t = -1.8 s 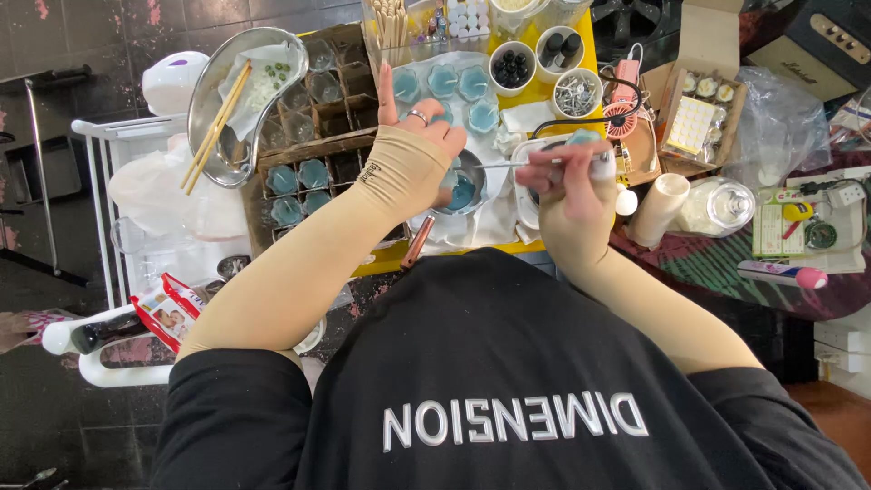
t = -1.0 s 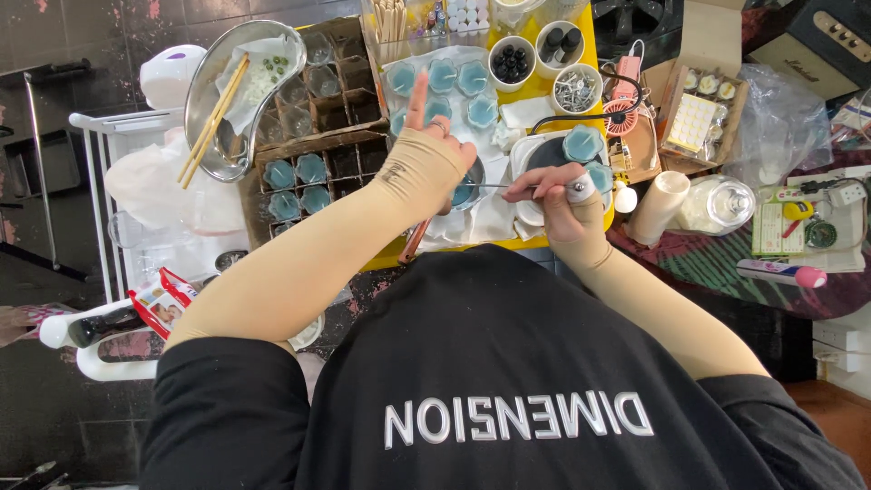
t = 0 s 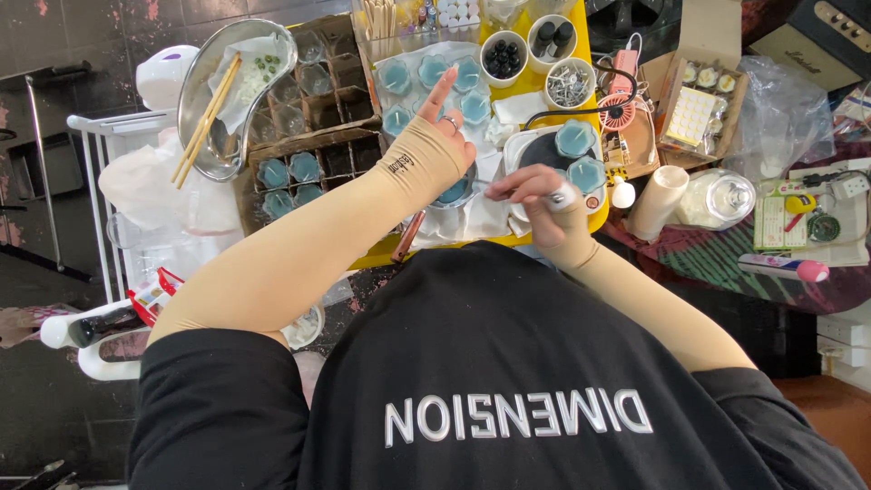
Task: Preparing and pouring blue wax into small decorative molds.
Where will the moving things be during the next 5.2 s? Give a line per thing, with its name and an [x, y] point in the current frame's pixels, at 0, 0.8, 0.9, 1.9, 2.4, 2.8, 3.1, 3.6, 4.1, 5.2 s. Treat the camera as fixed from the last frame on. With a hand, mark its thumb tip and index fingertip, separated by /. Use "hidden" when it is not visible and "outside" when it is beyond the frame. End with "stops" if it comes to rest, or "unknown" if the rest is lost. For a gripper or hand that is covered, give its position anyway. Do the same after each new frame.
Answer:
thin metal spatula: [501, 193] [497, 192] [499, 191] [479, 206] [495, 189] [510, 180] [523, 191] [513, 201] [520, 216] [541, 230]
small hexagonal glass cup: hidden hidden hidden hidden hidden [439, 168] [425, 159] [417, 155] [411, 165] [406, 168]
left hand: [448, 158]/[440, 158] [433, 167]/[437, 162] [434, 166]/[438, 161] [432, 172]/[439, 162] [423, 208]/[434, 160] [434, 197]/[435, 149] [426, 182]/[427, 149] [423, 179]/[415, 145] [420, 190]/[407, 156] [412, 193]/[403, 156]
right hand: [525, 195]/[518, 201] [522, 201]/[519, 206] [527, 199]/[524, 205] [497, 221]/[497, 222] [515, 200]/[513, 204] [545, 187]/[534, 191] [571, 203]/[560, 208] [560, 215]/[547, 221] [569, 235]/[557, 238] [594, 251]/[586, 235]

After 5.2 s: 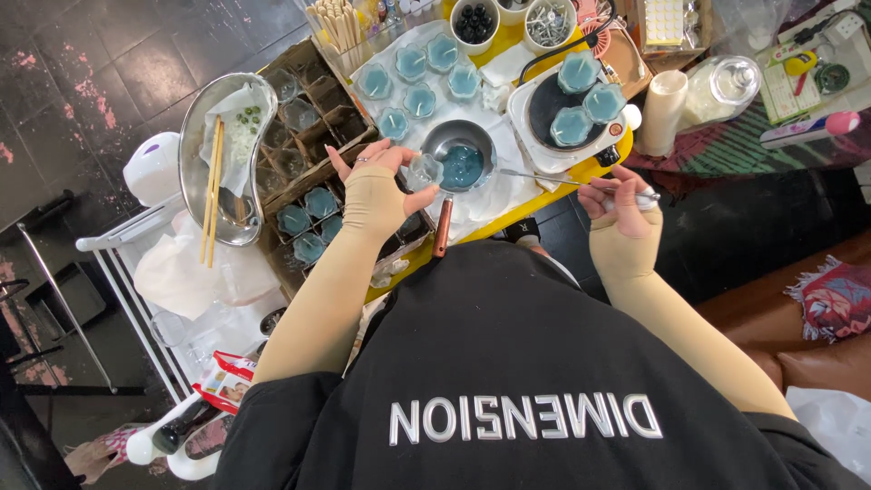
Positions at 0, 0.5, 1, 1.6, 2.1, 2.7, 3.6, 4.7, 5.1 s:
thin metal spatula: [572, 182] [622, 168] [611, 170] [579, 178] [579, 174] [573, 176] [636, 152] [604, 122] [667, 115]
small hexagonal glass cup: [422, 171] [449, 182] [476, 178] [509, 178] [472, 192] [462, 201] hidden [456, 177] [501, 121]
left hand: [436, 193]/[414, 161] [445, 202]/[449, 168] [498, 196]/[468, 171] [534, 188]/[493, 174] [496, 197]/[459, 187] [485, 212]/[454, 196] [503, 217]/[491, 204] [481, 197]/[448, 166] [513, 145]/[501, 104]
right hand: [634, 182]/[618, 171] [709, 172]/[688, 156] [661, 171]/[642, 173] [621, 196]/[600, 209] [618, 169]/[595, 156] [614, 168]/[594, 153] [702, 142]/[675, 127] [682, 109]/[656, 93] [754, 114]/[725, 88]

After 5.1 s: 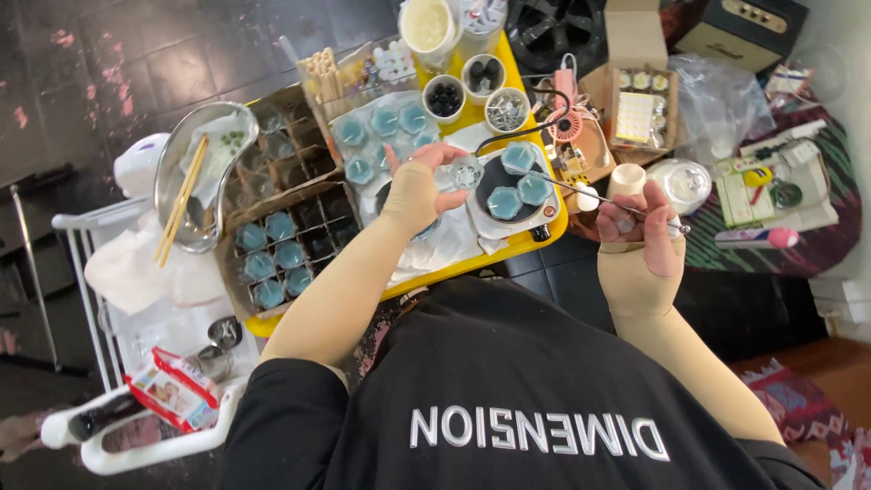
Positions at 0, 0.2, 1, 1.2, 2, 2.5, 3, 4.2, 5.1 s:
thin metal spatula: [602, 199] [624, 208] [651, 181] [659, 177] [663, 180] [664, 176] [611, 177] [623, 177] [617, 184]
small hexagonal glass cup: [460, 174] [482, 171] [508, 160] [516, 167] stops
small hexagonal glass cup: [519, 158] [519, 158] [519, 158] [519, 158] [518, 145] [459, 178] [466, 240] [487, 240] [488, 238]
left hand: [468, 198]/[463, 160] [481, 195]/[487, 157] [519, 170]/[518, 127] [525, 175]/[533, 129] [530, 168]/[529, 128] [483, 204]/[475, 158] [478, 262]/[465, 233] [501, 258]/[497, 226] [509, 261]/[491, 233]
right hand: [670, 213]/[652, 185] [690, 228]/[676, 202] [729, 199]/[714, 174] [740, 196]/[725, 170] [742, 197]/[725, 171] [745, 188]/[724, 163] [695, 175]/[671, 154] [699, 171]/[675, 155] [692, 174]/[667, 159]

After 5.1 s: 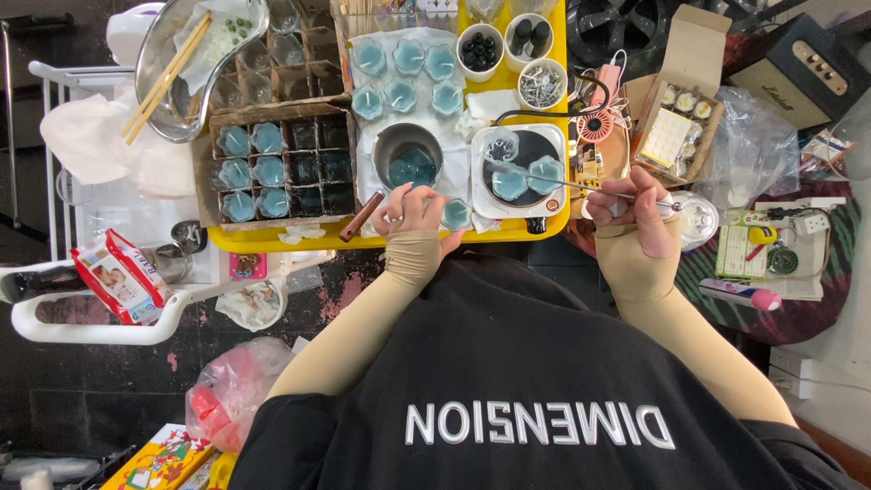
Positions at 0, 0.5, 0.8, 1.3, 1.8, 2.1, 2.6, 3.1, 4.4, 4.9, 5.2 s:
thin metal spatula: [582, 186] [562, 225] [464, 220] [397, 189] [377, 199] [386, 205] [392, 173] [416, 176] [398, 200] [392, 200] [390, 181]
small hexagonal glass cup: [455, 214] [434, 206] [413, 196] [395, 182] [390, 182] [390, 180] [392, 192] [391, 186] [388, 166] [394, 178] [392, 181]
left hand: [458, 237]/[446, 202] [444, 230]/[426, 191] [423, 215]/[403, 176] [404, 204]/[385, 166] [401, 203]/[384, 163] [397, 211]/[380, 163] [397, 218]/[387, 180] [399, 209]/[385, 170] [400, 192]/[375, 152] [406, 211]/[386, 166] [405, 211]/[391, 164]
right hand: [656, 196]/[639, 174] [604, 236]/[578, 221] [470, 229]/[464, 220] [405, 215]/[392, 205] [393, 222]/[363, 209] [405, 225]/[380, 224] [394, 169]/[388, 177] [425, 169]/[424, 171] [406, 221]/[392, 215] [389, 215]/[383, 205] [386, 185]/[384, 181]

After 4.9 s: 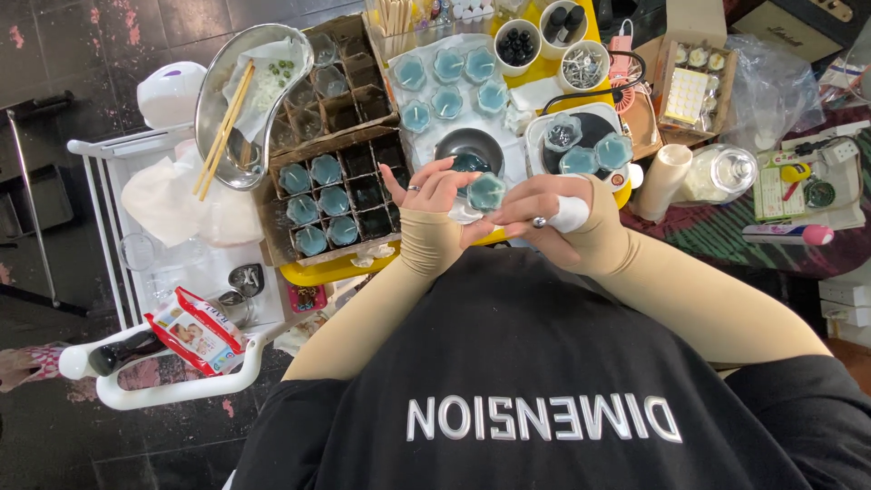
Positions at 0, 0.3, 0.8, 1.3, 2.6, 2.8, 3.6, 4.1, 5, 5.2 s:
thin metal spatula: [512, 215] [509, 197] [515, 206] [521, 175] [535, 152] [529, 154] [518, 156] [514, 151] [520, 145] [523, 148]
small hexagonal glass cup: [485, 192] [483, 195] [484, 195] [471, 183] hidden hidden hidden hidden [450, 153] [453, 154]
left hand: [500, 222]/[473, 182] [500, 223]/[479, 179] [494, 222]/[480, 177] [474, 210]/[470, 163] [429, 164]/[437, 144] [427, 176]/[424, 150] [423, 168]/[427, 152] [422, 163]/[424, 147] [434, 186]/[453, 135] [433, 181]/[444, 131]
right hand: [508, 230]/[506, 221] [503, 201]/[504, 198] [527, 220]/[513, 222] [540, 171]/[532, 179] [594, 142]/[572, 147] [588, 141]/[566, 147] [564, 145]/[550, 150] [559, 147]/[541, 153] [581, 140]/[568, 147] [581, 144]/[568, 150]

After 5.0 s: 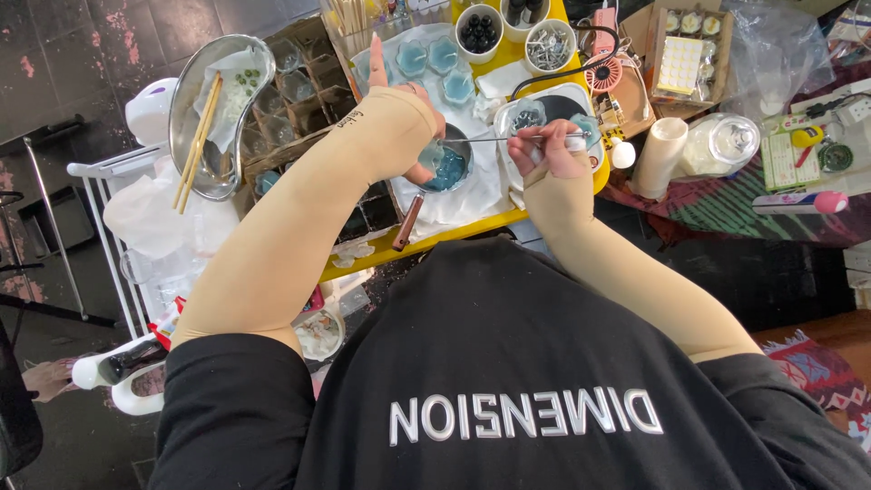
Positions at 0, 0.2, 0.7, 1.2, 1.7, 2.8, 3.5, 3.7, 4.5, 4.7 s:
thin metal spatula: [501, 139] [504, 142] [501, 143] [500, 154] [500, 167] [489, 162] [466, 193] [469, 191] [505, 176] [508, 188]
small hexagonal glass cup: [431, 154] [433, 155] [433, 155] [433, 150] hidden hidden hidden hidden [401, 160] [396, 162]
left hand: [418, 189]/[433, 135] [416, 184]/[423, 131] [413, 178]/[419, 131] [418, 175]/[413, 123] [415, 189]/[419, 142] [396, 171]/[398, 155] [405, 180]/[400, 158] [405, 183]/[398, 158] [409, 184]/[397, 146] [402, 187]/[391, 149]
right hand: [563, 129]/[550, 136] [563, 133]/[551, 140] [565, 130]/[554, 138] [558, 148]/[550, 155] [548, 172]/[537, 175] [528, 155]/[520, 159] [489, 214]/[478, 213] [492, 213]/[483, 214] [546, 180]/[531, 187] [547, 196]/[531, 202]

